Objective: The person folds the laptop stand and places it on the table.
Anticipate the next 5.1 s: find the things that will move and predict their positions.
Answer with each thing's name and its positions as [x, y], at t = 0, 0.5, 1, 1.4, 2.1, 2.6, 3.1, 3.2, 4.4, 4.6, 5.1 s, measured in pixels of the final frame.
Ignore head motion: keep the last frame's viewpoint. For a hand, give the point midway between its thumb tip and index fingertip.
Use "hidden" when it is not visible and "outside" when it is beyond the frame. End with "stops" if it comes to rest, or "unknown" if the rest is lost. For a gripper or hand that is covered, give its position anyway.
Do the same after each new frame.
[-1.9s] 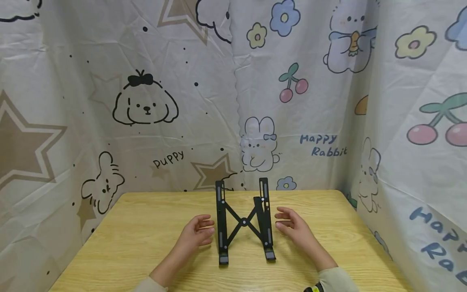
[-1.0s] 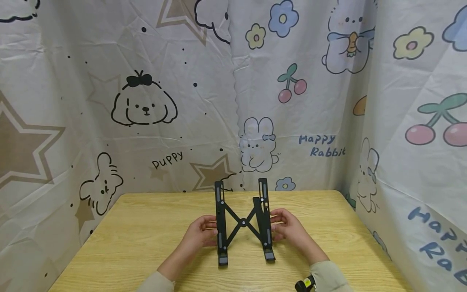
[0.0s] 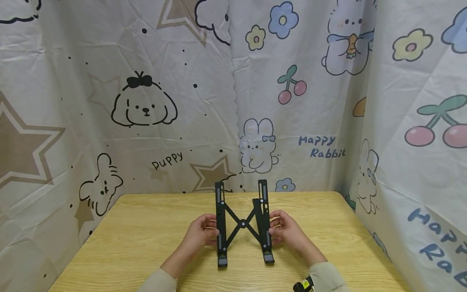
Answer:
left hand: [219, 222] [219, 220] [221, 220] [222, 221] [227, 221] [232, 220] [235, 219] [236, 219] [238, 221] [238, 226] [238, 236]
right hand: [268, 221] [266, 221] [264, 221] [262, 223] [258, 223] [254, 222] [251, 222] [251, 222] [251, 223] [254, 219] [259, 194]

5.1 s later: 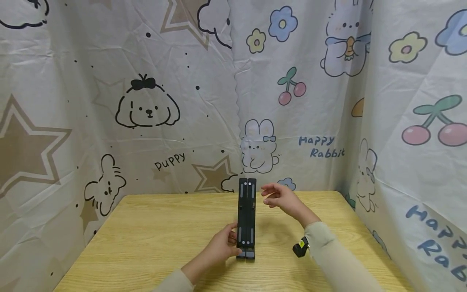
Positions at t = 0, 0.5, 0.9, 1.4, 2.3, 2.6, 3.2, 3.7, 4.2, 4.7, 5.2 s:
left hand: [240, 234] [240, 240] [239, 241] [240, 240] [237, 235] [243, 237] [244, 238] [239, 235] [232, 231] [239, 223] [243, 220]
right hand: [261, 193] [254, 181] [255, 181] [257, 182] [267, 184] [267, 183] [267, 183] [272, 187] [271, 191] [280, 202] [279, 214]

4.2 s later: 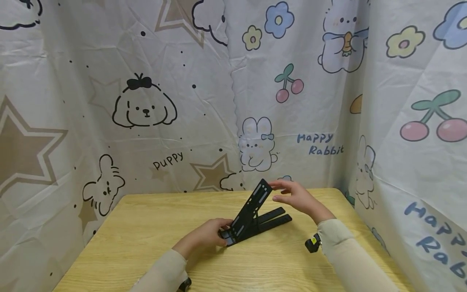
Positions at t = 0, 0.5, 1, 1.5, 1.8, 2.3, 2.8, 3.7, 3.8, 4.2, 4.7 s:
left hand: [230, 230] [238, 222] [241, 219] [242, 218] [240, 217] [237, 215] [234, 213] [234, 209] stops
right hand: [269, 189] [278, 201] [278, 212] [279, 212] [279, 214] [279, 219] [277, 227] [276, 227] [278, 224] [278, 224] [275, 231]

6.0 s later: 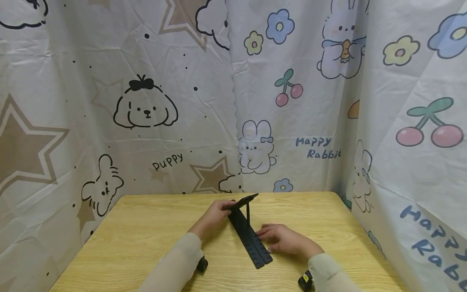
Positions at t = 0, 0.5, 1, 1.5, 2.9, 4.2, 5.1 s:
right hand: [261, 241] [257, 242] [254, 243] [251, 244] [251, 219] [245, 217] [245, 213]

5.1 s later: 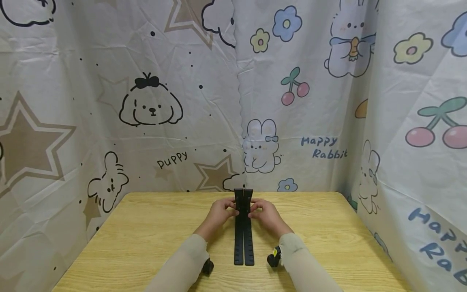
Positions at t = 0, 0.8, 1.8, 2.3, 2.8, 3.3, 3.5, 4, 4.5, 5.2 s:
black folding laptop stand: [243, 222] [244, 225] [244, 226] [244, 226] [244, 227] [244, 227] [244, 227] [244, 229] [244, 231] [244, 234]
left hand: [238, 209] [238, 207] [237, 205] [238, 203] [239, 205] [239, 207] [239, 208] [239, 214] [239, 217] [239, 223]
right hand: [249, 212] [249, 208] [249, 204] [249, 204] [250, 205] [249, 207] [250, 208] [249, 213] [248, 217] [249, 222]

